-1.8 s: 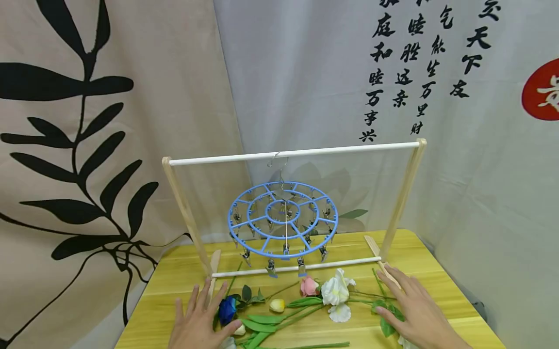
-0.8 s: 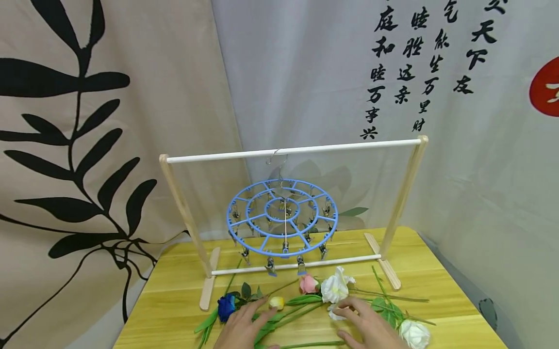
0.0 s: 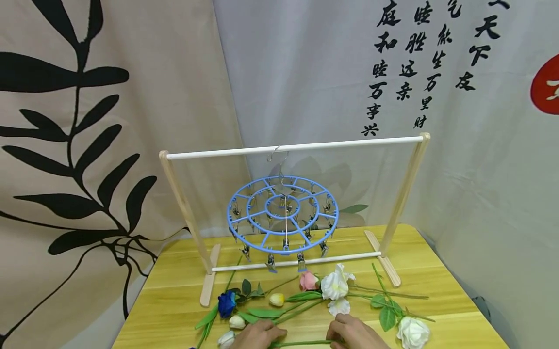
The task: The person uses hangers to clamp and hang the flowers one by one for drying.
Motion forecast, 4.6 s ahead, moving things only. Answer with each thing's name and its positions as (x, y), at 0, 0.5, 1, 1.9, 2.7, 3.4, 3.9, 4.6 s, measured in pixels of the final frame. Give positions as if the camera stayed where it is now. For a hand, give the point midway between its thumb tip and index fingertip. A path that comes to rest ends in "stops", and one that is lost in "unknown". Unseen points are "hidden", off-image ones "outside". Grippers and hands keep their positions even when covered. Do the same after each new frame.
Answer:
peach-pink tulip: (281, 344) (283, 343) (284, 340) (284, 314) (295, 304) (303, 295) (314, 289) (323, 280)
left hand: (284, 343) (283, 344) (280, 342) (282, 323) (292, 308) (294, 301) (294, 287) (299, 269)
right hand: (326, 344) (327, 342) (326, 330) (323, 302) (305, 295) (306, 290) (320, 281) (329, 270)

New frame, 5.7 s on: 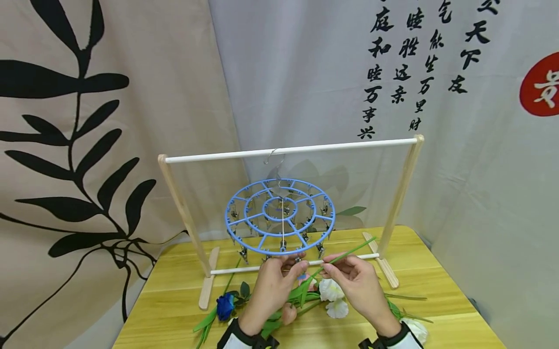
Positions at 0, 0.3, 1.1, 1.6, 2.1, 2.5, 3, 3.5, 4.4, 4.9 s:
peach-pink tulip: (314, 274) (313, 275) (310, 274) (306, 275) (302, 273) (302, 271) (301, 272) (300, 272) (295, 273) (289, 272)
left hand: (305, 261) (305, 263) (300, 261) (296, 257) (296, 255) (295, 255) (295, 256) (296, 257) (293, 262) (287, 260)
right hand: (322, 264) (319, 265) (314, 266) (311, 267) (309, 268) (309, 268) (309, 267) (308, 269) (304, 272) (305, 276)

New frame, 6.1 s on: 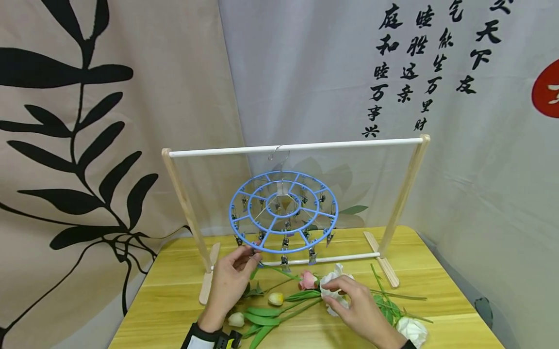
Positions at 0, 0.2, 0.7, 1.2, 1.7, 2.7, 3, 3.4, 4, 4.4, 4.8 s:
peach-pink tulip: (261, 266) (257, 263) (250, 258) (246, 253) stops
white tulip: (266, 328) (266, 328) (266, 328) (266, 328) (266, 328) (266, 328) (277, 325) (278, 325) (278, 323) (277, 317) (278, 312)
left hand: (258, 251) (253, 249) (243, 243) (235, 250) (244, 278) (285, 317) (285, 323) (283, 326) (280, 326) (277, 322) (274, 316)
right hand: (319, 293) (322, 297) (314, 306) (303, 309) (298, 313) (296, 314) (296, 315) (296, 315) (294, 314) (296, 309) (305, 296)

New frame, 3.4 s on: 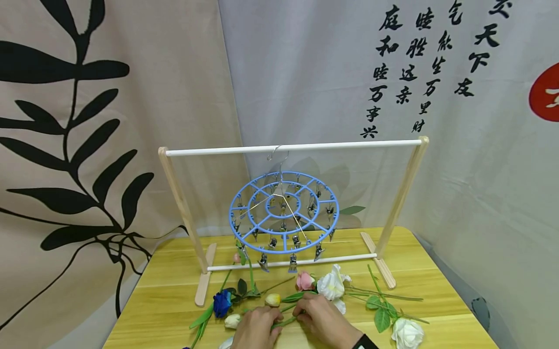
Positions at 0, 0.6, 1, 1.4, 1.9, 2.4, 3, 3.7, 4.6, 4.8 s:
white tulip: (275, 328) (276, 326) (274, 319) (275, 315) (275, 314) (279, 309) (282, 307) (284, 308) (285, 304) (285, 303)
left hand: (280, 328) (277, 328) (273, 324) (271, 317) (270, 311) (277, 311) (286, 309) (288, 305) (264, 276) (262, 271)
right hand: (292, 316) (291, 315) (293, 311) (302, 297) (315, 277) (300, 292) (297, 293) (298, 291) stops

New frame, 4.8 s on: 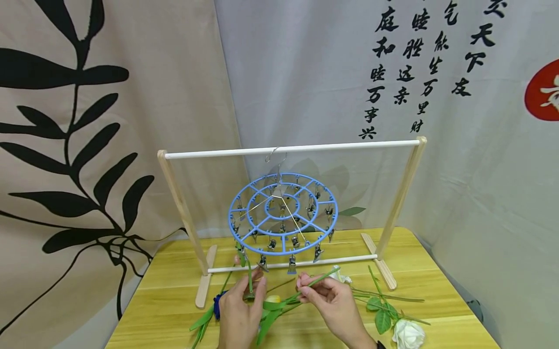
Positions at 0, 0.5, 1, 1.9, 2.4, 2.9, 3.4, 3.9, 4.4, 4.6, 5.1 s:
white tulip: (282, 303) (279, 299) (278, 293) (277, 291) (278, 287) (278, 286) (276, 285) stops
left hand: (261, 273) (263, 263) (263, 259) (267, 260) (268, 265) (267, 263) (268, 266) (268, 266) (270, 265) (272, 266) (275, 268)
right hand: (300, 290) (296, 284) (293, 280) (292, 275) (295, 272) (293, 273) (289, 274) (285, 275) stops

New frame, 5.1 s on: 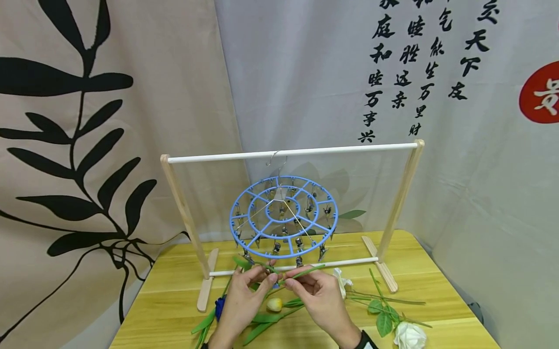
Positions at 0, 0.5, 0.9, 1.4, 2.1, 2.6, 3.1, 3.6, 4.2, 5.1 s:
white tulip: (273, 285) (270, 285) (263, 284) (253, 277) (241, 266) (244, 262) stops
white ruffled iris flower: (342, 281) (342, 281) (342, 281) (342, 281) (342, 281) (333, 291) (334, 287) (330, 282) (310, 288) (286, 312)
left hand: (276, 269) (273, 269) (266, 265) (254, 257) (237, 245) (233, 244) (230, 255) (237, 275) (278, 301) (294, 309)
right hand: (284, 278) (284, 281) (290, 284) (300, 294) (325, 298) (351, 302) (352, 302) (349, 297) (329, 301) (299, 309)

